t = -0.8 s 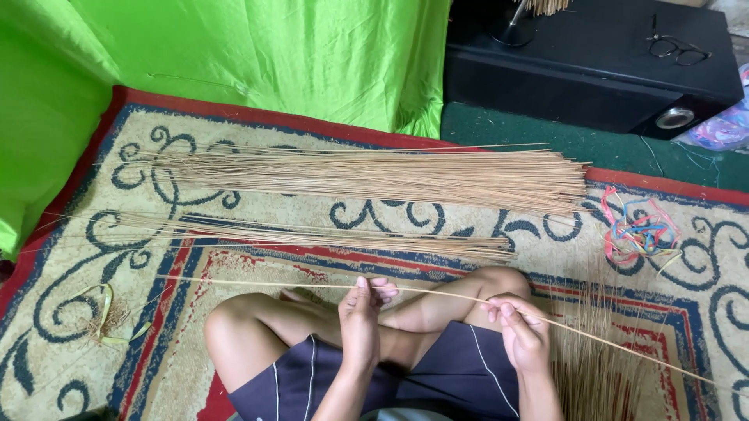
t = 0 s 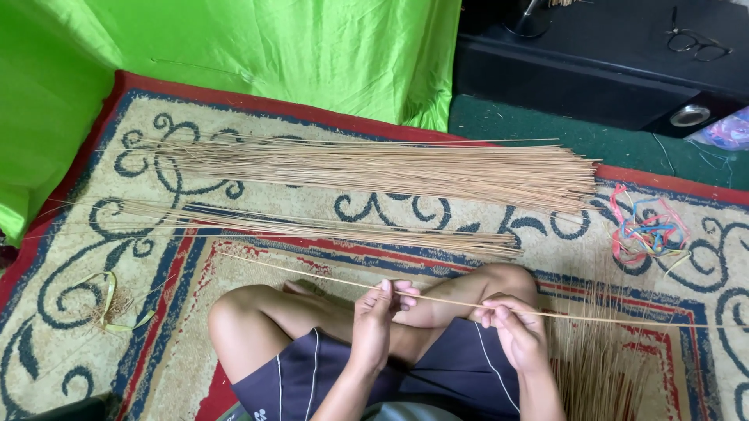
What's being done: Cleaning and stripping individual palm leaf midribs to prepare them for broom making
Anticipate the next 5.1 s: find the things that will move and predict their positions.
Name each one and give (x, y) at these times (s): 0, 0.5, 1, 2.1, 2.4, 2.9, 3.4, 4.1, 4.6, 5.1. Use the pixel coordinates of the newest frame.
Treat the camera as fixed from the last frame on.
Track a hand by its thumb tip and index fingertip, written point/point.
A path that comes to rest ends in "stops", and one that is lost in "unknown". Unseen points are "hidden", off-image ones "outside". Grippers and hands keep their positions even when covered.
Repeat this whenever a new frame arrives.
single palm leaf midrib: (451, 301) (424, 286) (415, 280) (436, 297) (443, 305) (437, 296) (405, 286) (406, 285) (385, 276) (357, 277)
left hand: (386, 284)/(409, 285) (359, 272)/(372, 270) (346, 270)/(361, 268) (373, 284)/(382, 283) (424, 300)/(431, 299) (389, 288)/(396, 287) (344, 277)/(350, 275) (373, 281)/(382, 280) (361, 276)/(367, 274) (368, 280)/(370, 275)
right hand: (502, 311)/(486, 304) (536, 309)/(521, 300) (541, 308)/(529, 298) (550, 313)/(533, 303) (489, 311)/(471, 305) (511, 308)/(498, 298) (530, 311)/(521, 301) (529, 305)/(513, 293) (562, 298)/(560, 290) (540, 311)/(535, 303)

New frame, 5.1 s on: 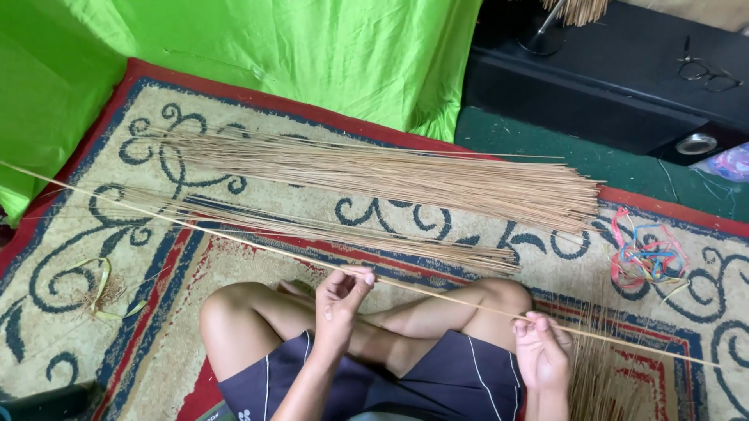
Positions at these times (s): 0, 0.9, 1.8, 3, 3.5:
single palm leaf midrib: (360, 275) (350, 268) (352, 280) (335, 281) (363, 289)
left hand: (372, 279)/(374, 274) (357, 272)/(356, 263) (367, 279)/(371, 272) (387, 289)/(392, 283) (413, 299)/(421, 299)
right hand: (540, 324)/(536, 315) (554, 324)/(542, 314) (580, 338)/(559, 326) (592, 337)/(576, 329) (537, 332)/(514, 330)

